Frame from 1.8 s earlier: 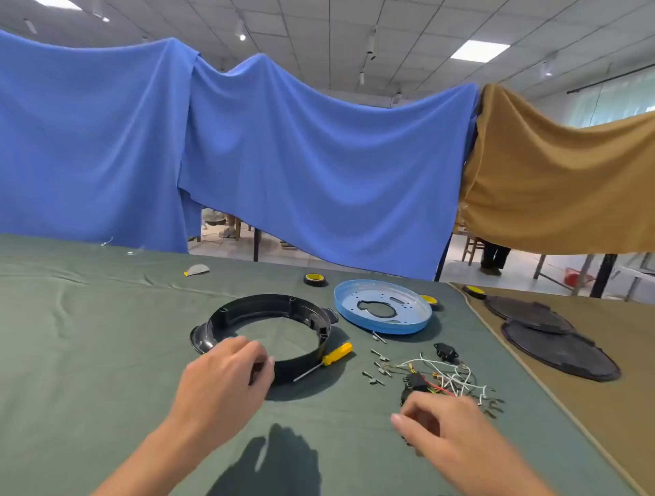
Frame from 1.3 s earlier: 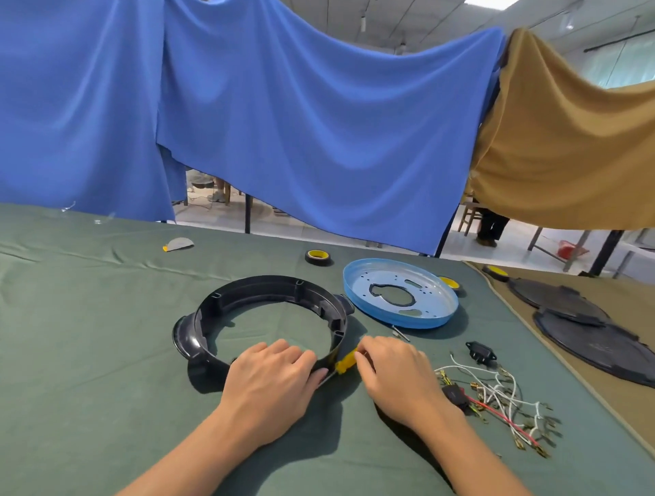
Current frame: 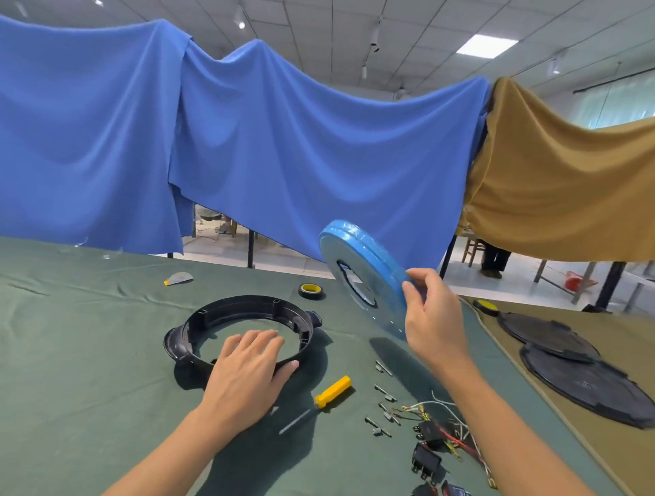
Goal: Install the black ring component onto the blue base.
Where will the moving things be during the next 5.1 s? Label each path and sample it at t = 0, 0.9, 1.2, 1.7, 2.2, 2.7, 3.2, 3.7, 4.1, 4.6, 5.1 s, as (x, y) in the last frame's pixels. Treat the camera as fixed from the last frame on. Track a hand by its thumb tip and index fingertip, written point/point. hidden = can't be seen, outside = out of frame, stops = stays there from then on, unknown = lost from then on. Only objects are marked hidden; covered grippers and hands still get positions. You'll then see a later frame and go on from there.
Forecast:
black plastic ring: (246, 339) (253, 312) (253, 312) (253, 312) (253, 312) (253, 312) (253, 312) (255, 302) (248, 275) (297, 268) (319, 293)
round blue base: (366, 279) (321, 460) outside outside (299, 466) (300, 413) (281, 390) stops
left hand: (295, 360)/(277, 354) (225, 394)/(216, 423) (199, 454)/(183, 486) (203, 450)/(177, 476) (238, 394)/(224, 416) (249, 356)/(237, 378) (234, 320)/(218, 349) (226, 310)/(215, 322) (222, 304)/(211, 305) (248, 286)/(244, 294) (229, 229)/(224, 276)
right hand: (405, 280)/(400, 274) (417, 442)/(423, 457) outside outside (380, 434)/(382, 421) (364, 389)/(368, 383) (341, 372)/(353, 373) (327, 356)/(349, 368) (332, 338)/(349, 342) (318, 319)/(307, 253) (382, 274)/(370, 250)

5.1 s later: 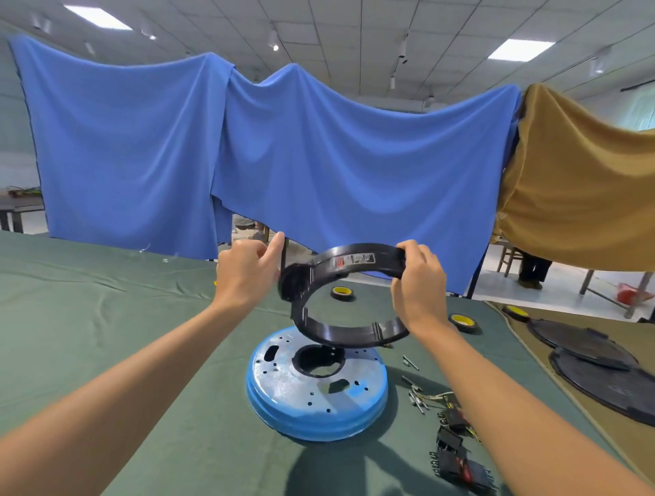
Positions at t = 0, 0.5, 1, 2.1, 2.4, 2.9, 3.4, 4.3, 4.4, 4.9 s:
black plastic ring: (350, 295) (349, 306) (325, 350) (329, 369) (327, 369) (335, 371) (342, 372) (334, 369) (330, 368) (327, 351)
left hand: (280, 235)/(274, 273) (313, 261)/(299, 244) (282, 295)/(265, 321) (287, 316)/(273, 336) (286, 316)/(276, 333) (285, 316)/(277, 334) (284, 319)/(272, 333) (365, 358)/(355, 358) (373, 405)/(361, 384) (354, 386)/(360, 366)
right hand: (408, 273)/(397, 253) (384, 264)/(398, 270) (375, 305)/(374, 325) (370, 319)/(373, 337) (369, 319)/(373, 336) (372, 322)/(376, 337) (374, 322)/(381, 334) (373, 325)/(368, 337) (373, 327)/(370, 335) (358, 354)/(362, 360)

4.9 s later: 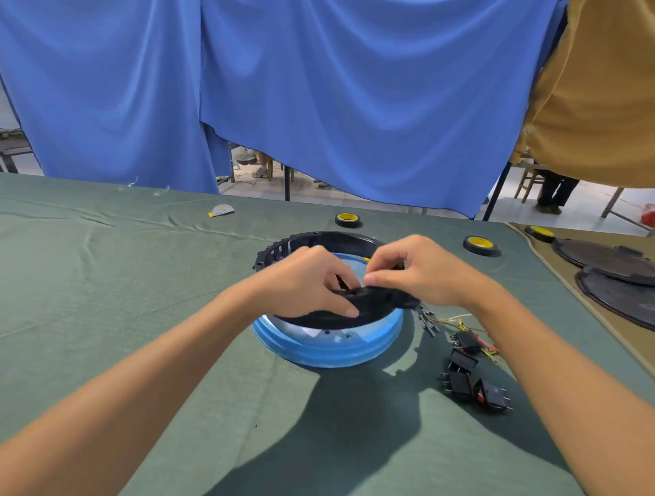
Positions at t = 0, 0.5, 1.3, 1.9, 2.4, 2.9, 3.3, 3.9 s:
black plastic ring: (333, 279) (331, 289) (330, 292) (325, 285) (328, 287) (315, 285) (303, 281) (300, 281)
left hand: (358, 311)/(364, 291) (353, 329)/(359, 307) (318, 256)/(315, 226) (412, 299)/(386, 277) (403, 334)/(403, 253) (377, 340)/(387, 262) (349, 345)/(366, 268) (346, 345)/(363, 270)
right hand: (362, 278)/(366, 284) (356, 297)/(356, 305) (388, 249)/(370, 255) (423, 281)/(415, 282) (421, 319)/(409, 318) (414, 279)/(411, 279) (379, 258)/(371, 258) (375, 259)/(363, 263)

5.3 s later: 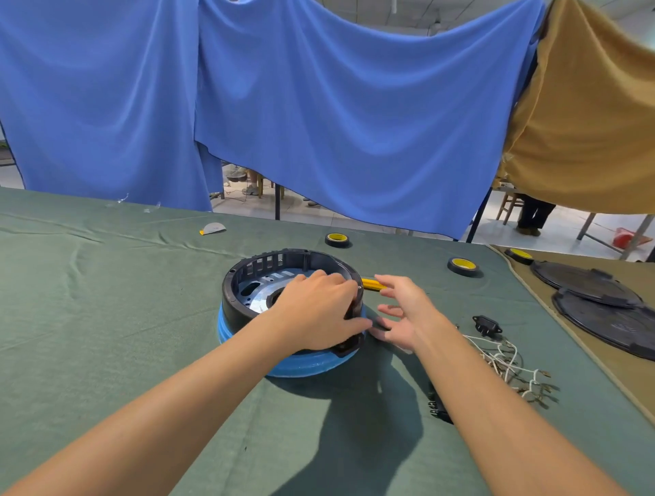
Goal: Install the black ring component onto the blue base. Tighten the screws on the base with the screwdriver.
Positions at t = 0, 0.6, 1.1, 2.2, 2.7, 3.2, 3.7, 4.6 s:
black plastic ring: (293, 301) (292, 300) (290, 301) (292, 273) (336, 229) (309, 257) (254, 291) (280, 320)
round blue base: (291, 321) (291, 321) (291, 321) (312, 300) (358, 244) (334, 245) (296, 262) (281, 280)
left hand: (374, 317)/(350, 297) (368, 320)/(339, 273) (361, 319)/(357, 281) (360, 270)/(345, 248) (348, 211)/(341, 206) (303, 259)/(291, 255) (250, 272)/(267, 302) (271, 291)/(271, 312)
right hand: (366, 280)/(372, 290) (373, 296)/(373, 297) (371, 299)/(370, 301) (361, 277)/(351, 263) (375, 220)/(386, 204) (335, 237)/(332, 216) (276, 284)/(259, 258) (313, 300)/(295, 264)

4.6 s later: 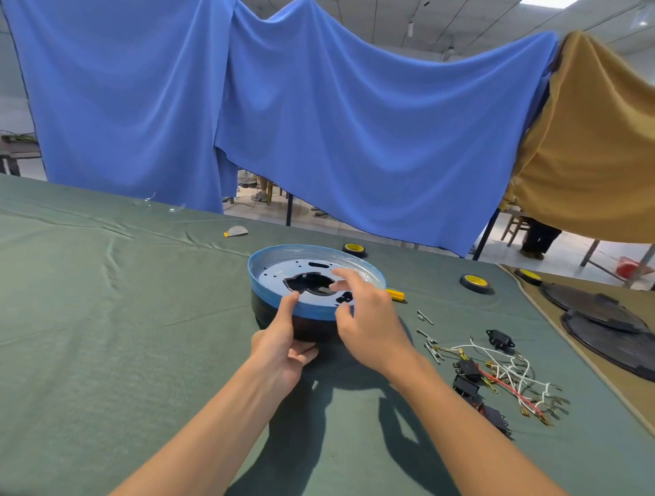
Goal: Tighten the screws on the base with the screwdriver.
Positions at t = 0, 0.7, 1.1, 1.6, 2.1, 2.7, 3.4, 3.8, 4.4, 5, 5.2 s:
black plastic ring: (312, 319) (324, 332) (329, 339) (333, 356) (341, 363) (340, 360) (339, 362) stops
round blue base: (316, 282) (325, 287) (331, 294) (337, 305) (349, 319) (355, 316) stops
small metal screw: hidden hidden hidden (407, 286) (318, 283) (289, 288) (287, 293) hidden hidden hidden hidden
left hand: (306, 292)/(301, 312) (296, 300)/(290, 322) (289, 294)/(276, 330) (280, 292)/(266, 326) (286, 289)/(285, 332) (282, 273)/(290, 319) (285, 279)/(292, 321) (285, 279)/(291, 322) (284, 281)/(292, 321) (283, 284)/(289, 321) (283, 290)/(288, 320)
right hand: (346, 303)/(330, 268) (428, 336)/(420, 339) (431, 341)/(424, 341) (411, 279)/(403, 281) (321, 275)/(315, 273) (295, 274)/(286, 275) (293, 282)/(280, 282) (287, 287)/(277, 290) (288, 290)/(278, 292) (279, 291)/(287, 289) (278, 291)/(288, 290)

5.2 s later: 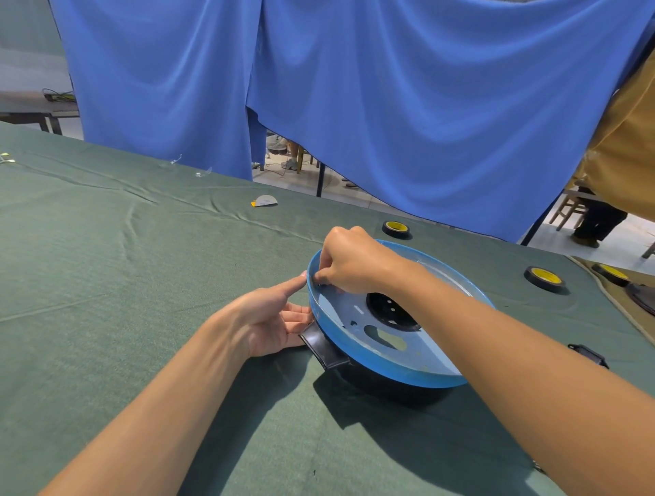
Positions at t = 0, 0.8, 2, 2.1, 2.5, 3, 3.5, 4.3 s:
left hand: (317, 277)/(321, 315) (314, 278)/(322, 315) (319, 263)/(327, 315) stops
right hand: (311, 278)/(322, 278) (330, 274)/(331, 280) (315, 276)/(317, 282) (313, 275)/(317, 282) (324, 274)/(322, 284) stops

